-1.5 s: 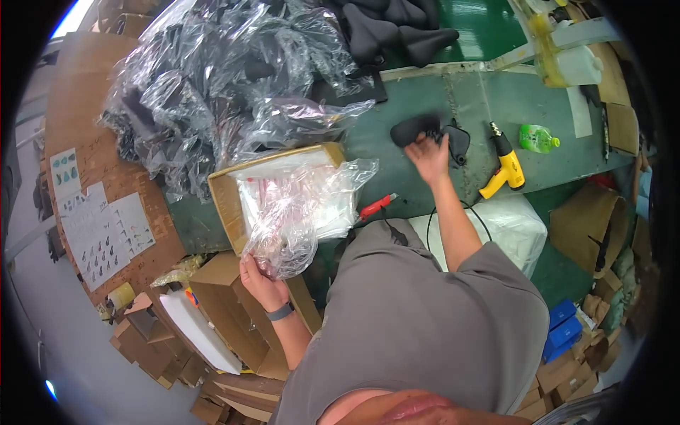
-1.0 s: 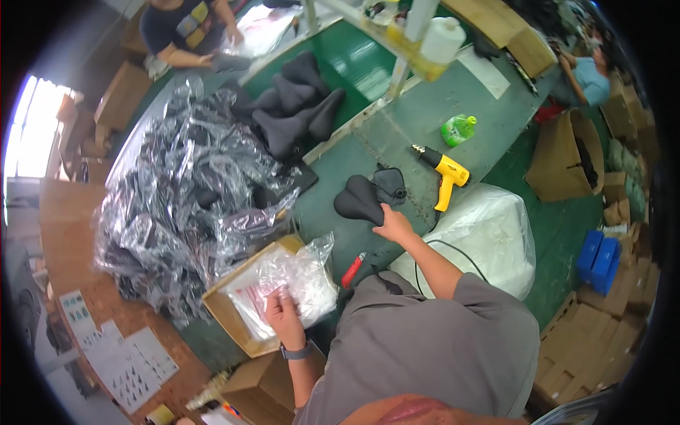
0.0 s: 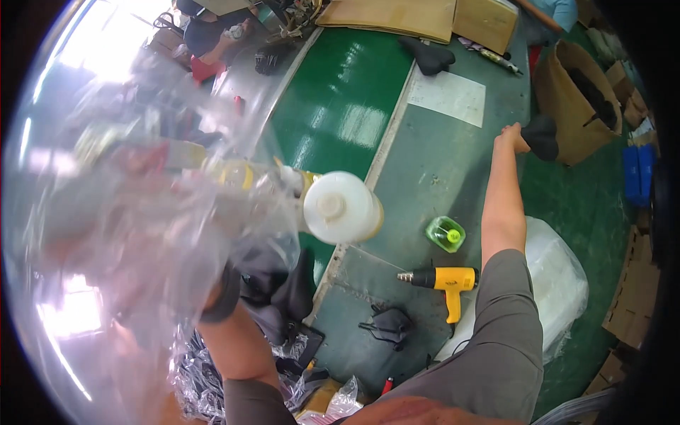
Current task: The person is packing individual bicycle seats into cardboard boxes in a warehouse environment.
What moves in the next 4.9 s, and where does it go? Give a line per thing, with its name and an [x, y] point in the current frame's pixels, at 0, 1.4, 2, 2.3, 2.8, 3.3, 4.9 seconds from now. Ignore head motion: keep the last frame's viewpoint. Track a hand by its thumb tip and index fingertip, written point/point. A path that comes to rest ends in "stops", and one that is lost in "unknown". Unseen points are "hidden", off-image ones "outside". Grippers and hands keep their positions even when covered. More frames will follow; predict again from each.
black bicycle seat: [540, 136] outside outside outside outside outside outside
clear plastic bag: [149, 223] [305, 406] outside outside outside outside outside
bagged black bicycle seat: hidden hidden hidden hidden [243, 407] outside outside
left hand: [199, 124]/[147, 123] outside outside outside outside outside outside
right hand: [518, 124]/[522, 135] [410, 419]/[397, 400] outside outside [252, 398]/[233, 393] outside outside

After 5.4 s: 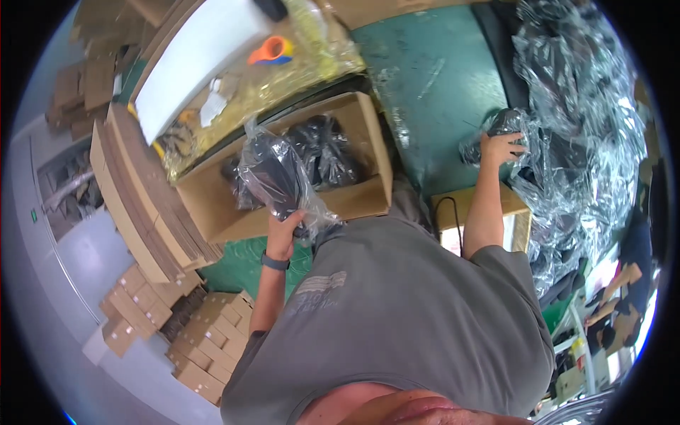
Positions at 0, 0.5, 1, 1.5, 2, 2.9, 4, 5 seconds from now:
bagged black bicycle seat: [276, 178] [383, 127] [331, 142] [356, 146] [356, 146] hidden hidden hidden
bagged black bicycle seat: [499, 136] [452, 139] [352, 134] [344, 144] [344, 144] hidden hidden hidden
white foam sheet: [197, 62] [197, 62] [197, 62] [197, 62] [181, 79] [263, 173] [299, 163] [299, 163]
bagged black bicycle seat: hidden hidden [396, 132] [396, 132] [396, 132] [452, 119] [235, 228] [235, 171]
bagged black bicycle seat: hidden hidden hidden hidden hidden hidden [499, 95] [257, 169]
left hand: [304, 212]/[295, 196] [381, 150]/[362, 148] [314, 168]/[303, 157] [289, 168]/[272, 157] [226, 70]/[221, 62] [311, 188]/[311, 183] [245, 258]/[252, 241] [236, 187]/[234, 178]
right hand: [484, 133]/[520, 131] [426, 152]/[462, 138] [344, 161]/[343, 132] [366, 185]/[366, 153] [403, 232]/[418, 213] [424, 156]/[468, 157] [466, 123]/[482, 111] [266, 196]/[272, 190]

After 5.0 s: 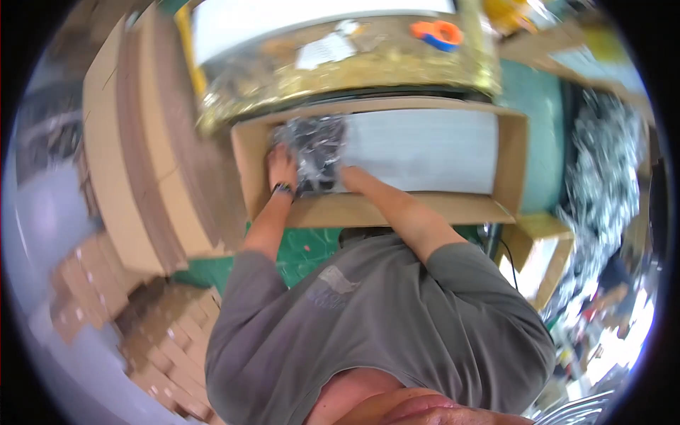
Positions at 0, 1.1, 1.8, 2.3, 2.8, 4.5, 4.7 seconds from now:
bagged black bicycle seat: [289, 149] [280, 172] stops
bagged black bicycle seat: [321, 152] [310, 164] stops
bagged black bicycle seat: hidden [544, 132] [363, 180] [342, 166] stops
bagged black bicycle seat: hidden hidden [535, 165] [371, 153] stops
bagged black bicycle seat: hidden hidden hidden hidden [574, 214] [404, 172] [401, 170]
bagged black bicycle seat: hidden hidden hidden hidden hidden [584, 210] [485, 162]
left hand: [287, 169]/[284, 157] [557, 162]/[548, 154] [347, 169]/[351, 163] [349, 158]/[338, 136] [536, 210]/[546, 191] [401, 147]/[406, 144] [401, 149]/[408, 139]
right hand: [330, 186]/[333, 180] [575, 163]/[578, 148] [525, 211]/[526, 178] [390, 178]/[392, 177] [556, 208]/[560, 200] [569, 245]/[566, 239] [495, 193]/[489, 178]

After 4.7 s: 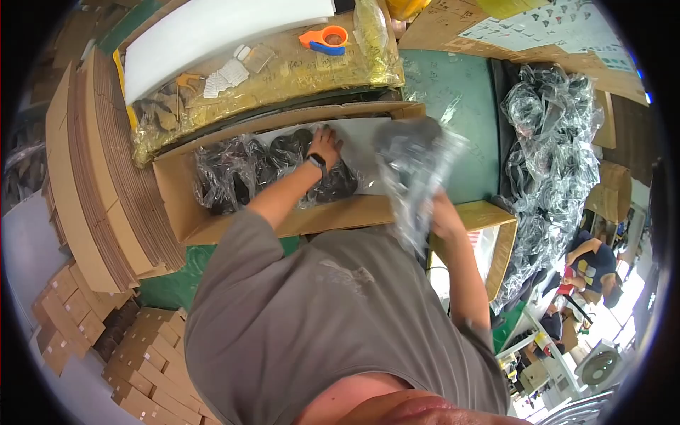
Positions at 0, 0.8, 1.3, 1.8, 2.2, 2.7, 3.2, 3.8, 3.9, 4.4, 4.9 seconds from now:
bagged black bicycle seat: [331, 175] [324, 161] stops
bagged black bicycle seat: [414, 170] [361, 153] [361, 153] [361, 153] [354, 144] stops
bagged black bicycle seat: hidden [508, 222] [508, 213] [481, 208] [395, 163] [382, 147] stops
left hand: [333, 154]/[342, 144] [342, 174]/[341, 148] [406, 200]/[414, 180] [485, 219]/[494, 193] [384, 156]/[380, 137] [364, 172]/[367, 149] [273, 161]/[265, 138] [287, 170]/[267, 165] [299, 164]/[277, 162] [292, 158]/[273, 139] [331, 180]/[327, 155]
right hand: [421, 203]/[418, 186] [514, 233]/[521, 223] [506, 221]/[518, 211] [504, 244]/[512, 215] [404, 168]/[418, 162] [389, 162]/[406, 152] [327, 176]/[330, 145] [336, 175]/[332, 148] [336, 175]/[332, 148] [332, 172]/[332, 147] [354, 154]/[384, 136]

